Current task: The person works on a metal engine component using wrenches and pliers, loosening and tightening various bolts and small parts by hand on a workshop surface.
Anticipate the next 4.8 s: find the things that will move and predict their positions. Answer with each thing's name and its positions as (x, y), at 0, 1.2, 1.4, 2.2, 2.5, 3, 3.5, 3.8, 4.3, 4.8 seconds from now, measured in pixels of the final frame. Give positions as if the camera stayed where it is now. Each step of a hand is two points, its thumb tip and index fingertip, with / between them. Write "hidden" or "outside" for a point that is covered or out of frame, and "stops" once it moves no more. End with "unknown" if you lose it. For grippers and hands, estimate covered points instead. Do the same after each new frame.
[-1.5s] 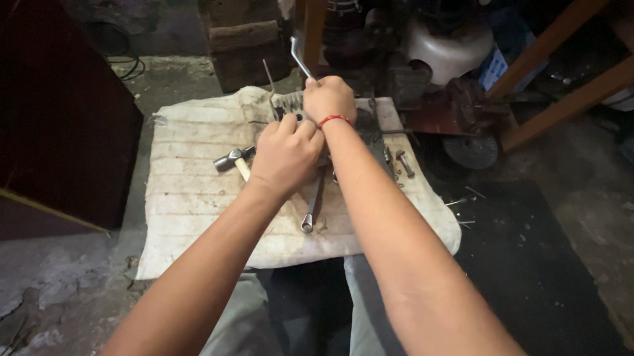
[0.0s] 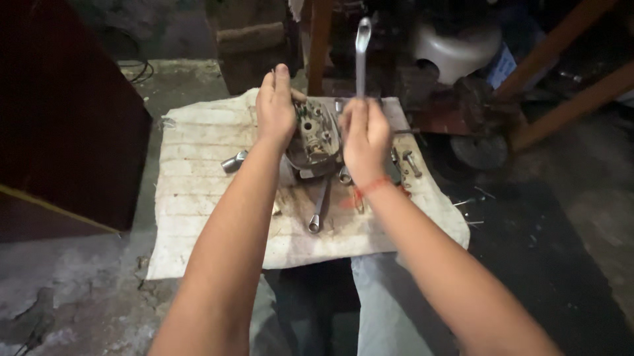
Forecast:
shiny offset ring wrench: (361, 89) (299, 192) (314, 196) (313, 207) (341, 131) (328, 141) (380, 163) (371, 182) (360, 194) (360, 194)
red-handled pliers: hidden (393, 198) (393, 198) (393, 198) (393, 198) (393, 198) (393, 198) (388, 196) (380, 193) (412, 194)
right hand: (360, 103)/(347, 115) (295, 186)/(298, 173) (309, 183)/(309, 162) (299, 181)/(298, 207) (303, 143)/(339, 118) (299, 150)/(327, 142) (385, 150)/(380, 164) (365, 180)/(370, 166) (379, 201)/(397, 172) (406, 189)/(407, 185)

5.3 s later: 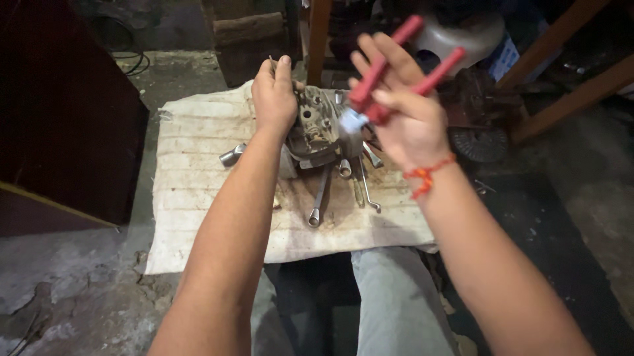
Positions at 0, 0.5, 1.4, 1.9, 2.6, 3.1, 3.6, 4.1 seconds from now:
red-handled pliers: (386, 84) (327, 86) (306, 75) (326, 81) (318, 86) (312, 87) (324, 83) (388, 158)
left hand: (284, 58)/(287, 76) (286, 56)/(289, 73) (293, 71)/(291, 77) (293, 64)/(290, 77) (292, 61)/(289, 74) (285, 57)/(294, 75) stops
right hand: (384, 100)/(379, 42) (336, 88)/(333, 56) (329, 67)/(297, 35) (339, 41)/(341, 20) (330, 48)/(316, 35) (333, 66)/(302, 40) (352, 34)/(328, 24) (374, 164)/(386, 152)

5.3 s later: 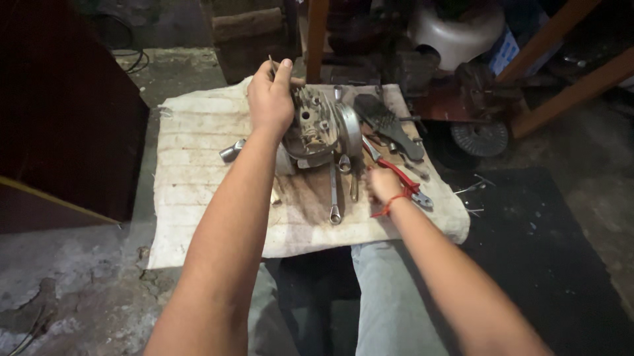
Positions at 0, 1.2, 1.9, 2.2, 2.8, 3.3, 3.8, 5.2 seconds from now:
shiny offset ring wrench: (369, 181) (296, 188) (285, 186) (297, 191) (296, 190) (296, 195) (300, 195) (324, 184)
left hand: (287, 60)/(288, 76) (291, 59)/(293, 72) (293, 63)/(292, 74) (294, 64)/(289, 76) (303, 79)/(295, 79) (301, 83)/(290, 79) (301, 86)/(288, 80) (332, 105)/(333, 93)
right hand: (368, 169)/(362, 178) (294, 174)/(279, 178) (277, 176)/(260, 176) (287, 181)/(284, 188) (261, 208)/(277, 191) (267, 224)/(281, 197) (272, 224)/(284, 195) (291, 210)/(320, 159)

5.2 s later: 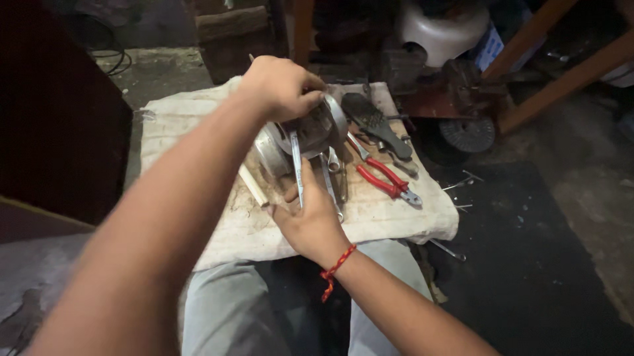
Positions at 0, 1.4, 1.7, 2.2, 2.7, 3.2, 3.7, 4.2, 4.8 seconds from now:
shiny offset ring wrench: (299, 182) (285, 187) (286, 184) (282, 192) (285, 190) (289, 191) stops
left hand: (314, 102)/(315, 90) (282, 144)/(275, 119) (274, 148)/(265, 123) (280, 147)/(275, 125) (285, 146)/(280, 125) (285, 148)/(279, 124) (280, 148)/(279, 124) (274, 158)/(274, 117) (277, 62)/(262, 67)
right hand: (274, 210)/(303, 157) (267, 214)/(278, 189) (270, 214)/(278, 190) (265, 221)/(276, 197) (266, 225)/(275, 195) (273, 228)/(279, 199) (277, 229)/(281, 200) (269, 215)/(280, 193) (285, 181)/(278, 192)

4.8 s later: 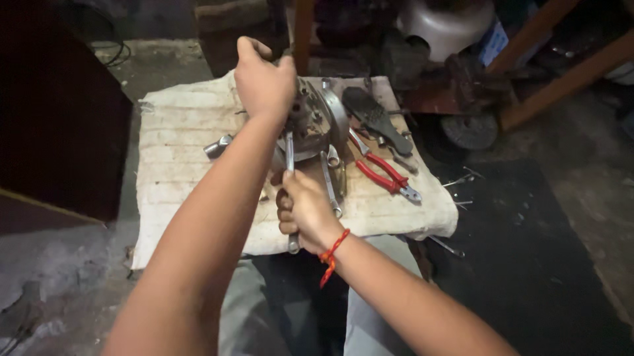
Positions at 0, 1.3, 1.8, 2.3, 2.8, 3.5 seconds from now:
shiny offset ring wrench: (291, 186) (342, 141) (345, 142) (332, 145) (341, 140) (353, 169)
left hand: (280, 50)/(264, 54) (274, 51)/(260, 60) (279, 62)/(255, 51) (287, 63)/(268, 51) (283, 64)/(263, 54) (290, 72)/(281, 76)
right hand: (286, 174)/(279, 185) (321, 133)/(326, 145) (320, 133)/(324, 137) (320, 150)/(319, 127) (321, 146)/(321, 123) (349, 175)/(330, 149)

